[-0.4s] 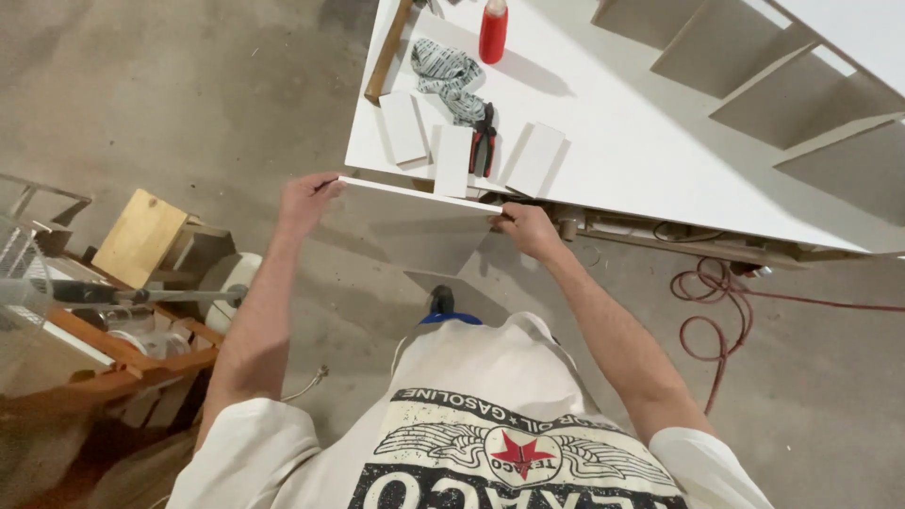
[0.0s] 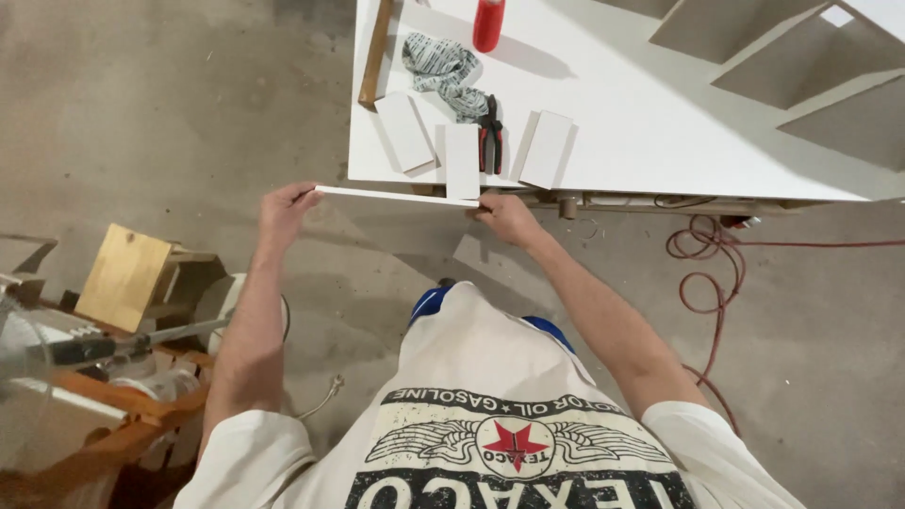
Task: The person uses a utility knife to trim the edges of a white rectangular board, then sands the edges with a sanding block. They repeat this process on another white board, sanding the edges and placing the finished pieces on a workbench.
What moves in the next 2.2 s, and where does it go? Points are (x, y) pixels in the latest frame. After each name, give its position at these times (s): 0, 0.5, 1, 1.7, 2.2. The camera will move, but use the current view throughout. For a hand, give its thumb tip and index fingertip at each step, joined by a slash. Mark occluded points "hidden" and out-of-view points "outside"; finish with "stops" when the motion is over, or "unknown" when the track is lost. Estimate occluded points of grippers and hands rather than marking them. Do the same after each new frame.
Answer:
left hand: (318, 195)/(318, 189) (311, 175)/(311, 169) (318, 166)/(315, 156) (531, 263)/(536, 207) (715, 283)/(736, 258)
right hand: (477, 216)/(475, 211) (463, 202)/(467, 197) (474, 201)/(477, 188) (581, 198)/(515, 188) (704, 285)/(683, 243)

